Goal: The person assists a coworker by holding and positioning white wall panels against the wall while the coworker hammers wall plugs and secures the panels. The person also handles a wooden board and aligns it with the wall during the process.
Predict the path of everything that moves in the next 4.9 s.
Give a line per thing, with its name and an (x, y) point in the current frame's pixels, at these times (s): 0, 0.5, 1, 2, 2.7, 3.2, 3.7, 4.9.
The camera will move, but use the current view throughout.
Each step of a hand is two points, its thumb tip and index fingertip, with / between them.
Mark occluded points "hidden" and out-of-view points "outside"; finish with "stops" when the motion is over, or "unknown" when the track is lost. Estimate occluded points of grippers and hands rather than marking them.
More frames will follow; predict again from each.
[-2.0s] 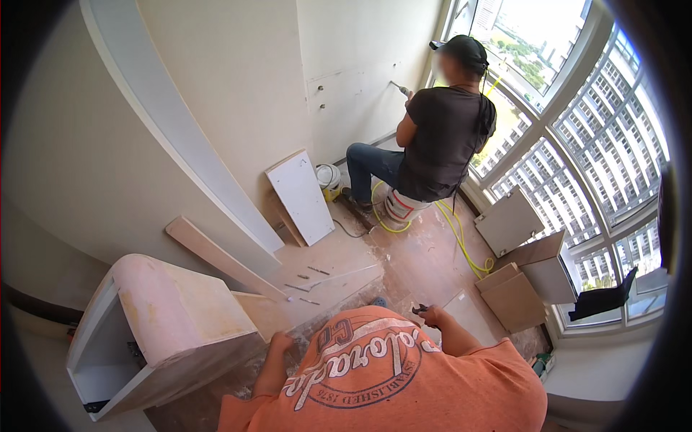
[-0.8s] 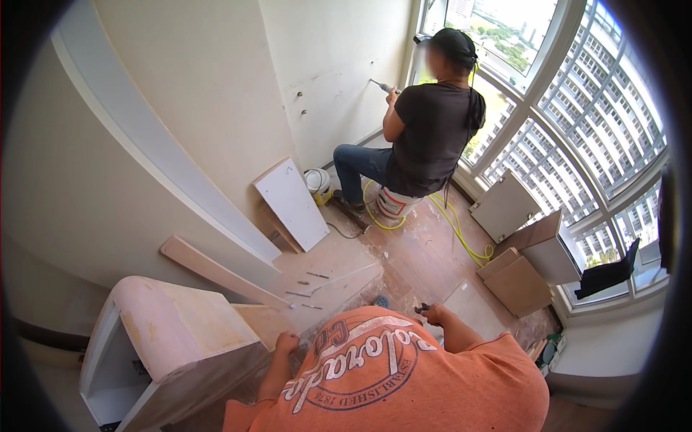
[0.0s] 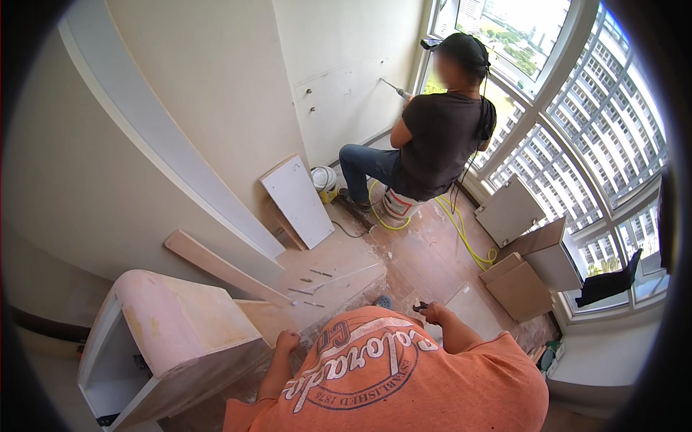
black adjustable wrench: (423, 308) (424, 308) (423, 305) (435, 309) (459, 296) (456, 302) (441, 314) (411, 321)
left hand: (299, 336)/(298, 339) (301, 335)/(299, 337) (302, 341)/(300, 342) (311, 362)/(309, 363) (351, 350)/(348, 352) (356, 346)/(352, 347) (334, 354)/(332, 356) (308, 365)/(306, 366)
right hand: (426, 318)/(422, 315) (426, 317)/(423, 315) (419, 310)/(427, 318) (432, 313)/(435, 317) (457, 299)/(462, 304) (455, 305)/(459, 310) (440, 317)/(447, 323) (410, 329)/(418, 329)

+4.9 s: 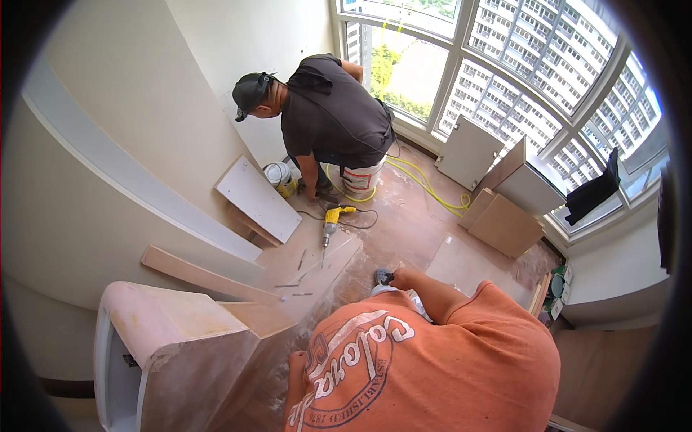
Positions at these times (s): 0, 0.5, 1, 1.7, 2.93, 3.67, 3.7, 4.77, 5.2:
black adjustable wrench: (388, 278) (409, 289) (406, 285) (397, 285) (404, 288) stops
right hand: (390, 286)/(399, 284) (409, 298)/(416, 299) (405, 291)/(415, 293) (398, 292)/(408, 292) (404, 295)/(414, 297) stops

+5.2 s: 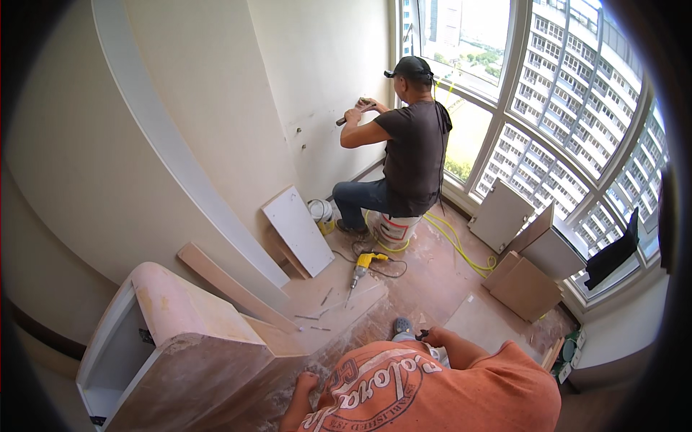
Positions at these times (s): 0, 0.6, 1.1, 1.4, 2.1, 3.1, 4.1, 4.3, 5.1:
black adjustable wrench: (424, 335) (423, 332) (423, 336) (422, 336) (422, 326) (425, 289) (396, 271) (404, 282) (424, 292)
left hand: (319, 376)/(316, 378) (321, 376)/(318, 378) (319, 377)/(317, 379) (318, 377)/(316, 378) (319, 377)/(317, 379) (363, 239)/(356, 233) (333, 334)/(328, 335) (330, 342)/(328, 344) (329, 339)/(327, 342)
right hand: (422, 340)/(429, 342) (422, 340)/(428, 340) (421, 342)/(429, 343) (420, 344)/(429, 343) (421, 335)/(427, 336) (436, 299)/(434, 296) (399, 277)/(404, 276) (408, 287)/(415, 287) (429, 300)/(429, 300)

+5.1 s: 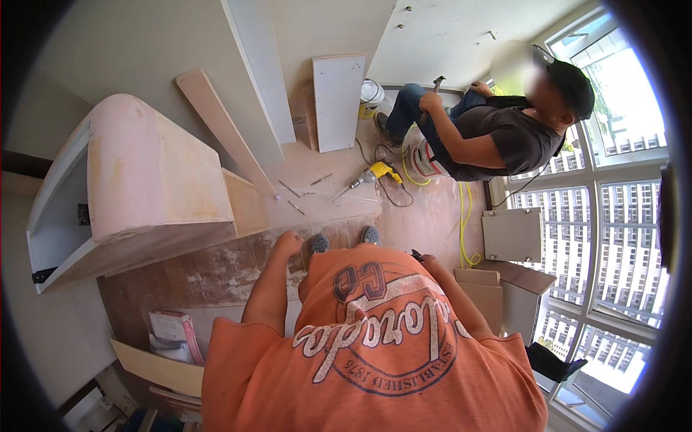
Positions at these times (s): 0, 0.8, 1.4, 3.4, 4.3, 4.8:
black adjustable wrench: (418, 257) (428, 260) (440, 276) (404, 24) (400, 24) (390, 63)
left hand: (302, 239)/(298, 240) (300, 245)/(296, 244) (385, 60)/(381, 48) unknown
right hand: (417, 268)/(417, 267) (429, 268)/(427, 269) (439, 289)/(437, 288) (407, 13)/(406, 15) (408, 16)/(406, 16) (396, 52)/(391, 58)

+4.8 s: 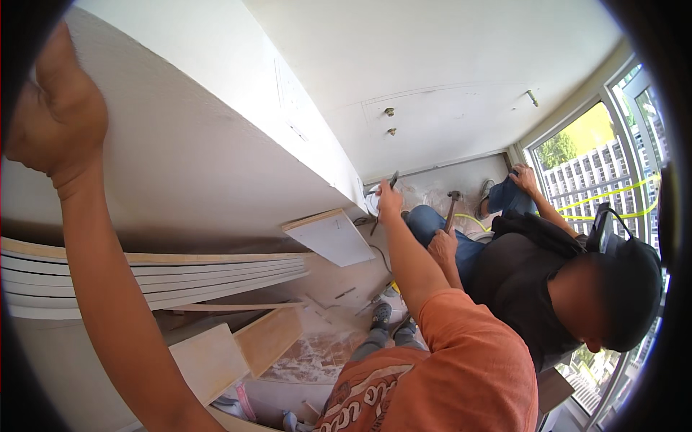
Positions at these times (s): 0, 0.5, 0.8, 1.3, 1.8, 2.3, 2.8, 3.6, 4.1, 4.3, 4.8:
black adjustable wrench: (384, 201) (396, 329) (422, 330) (434, 322) (432, 314) stops
right hand: (391, 181)/(386, 190) (397, 339)/(403, 333) (422, 340)/(428, 334) (432, 332)/(440, 329) (430, 322)/(439, 318) (433, 320)/(441, 319) (432, 316)/(441, 312) stops

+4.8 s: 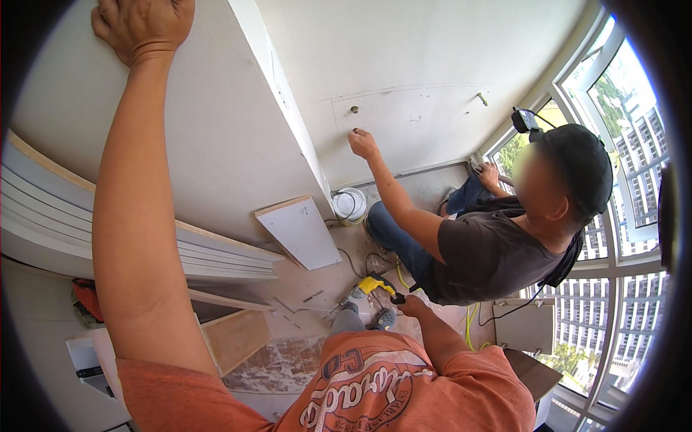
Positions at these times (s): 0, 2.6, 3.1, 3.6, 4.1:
black adjustable wrench: (399, 299) (401, 306) (399, 300) (405, 307) (424, 329)
white rectangular panel: (299, 232) (299, 232) (299, 232) (298, 228) (311, 254)
right hand: (397, 307)/(405, 303) (399, 312)/(404, 313) (395, 310)/(404, 308) (398, 313)/(410, 313) (418, 335)/(427, 335)

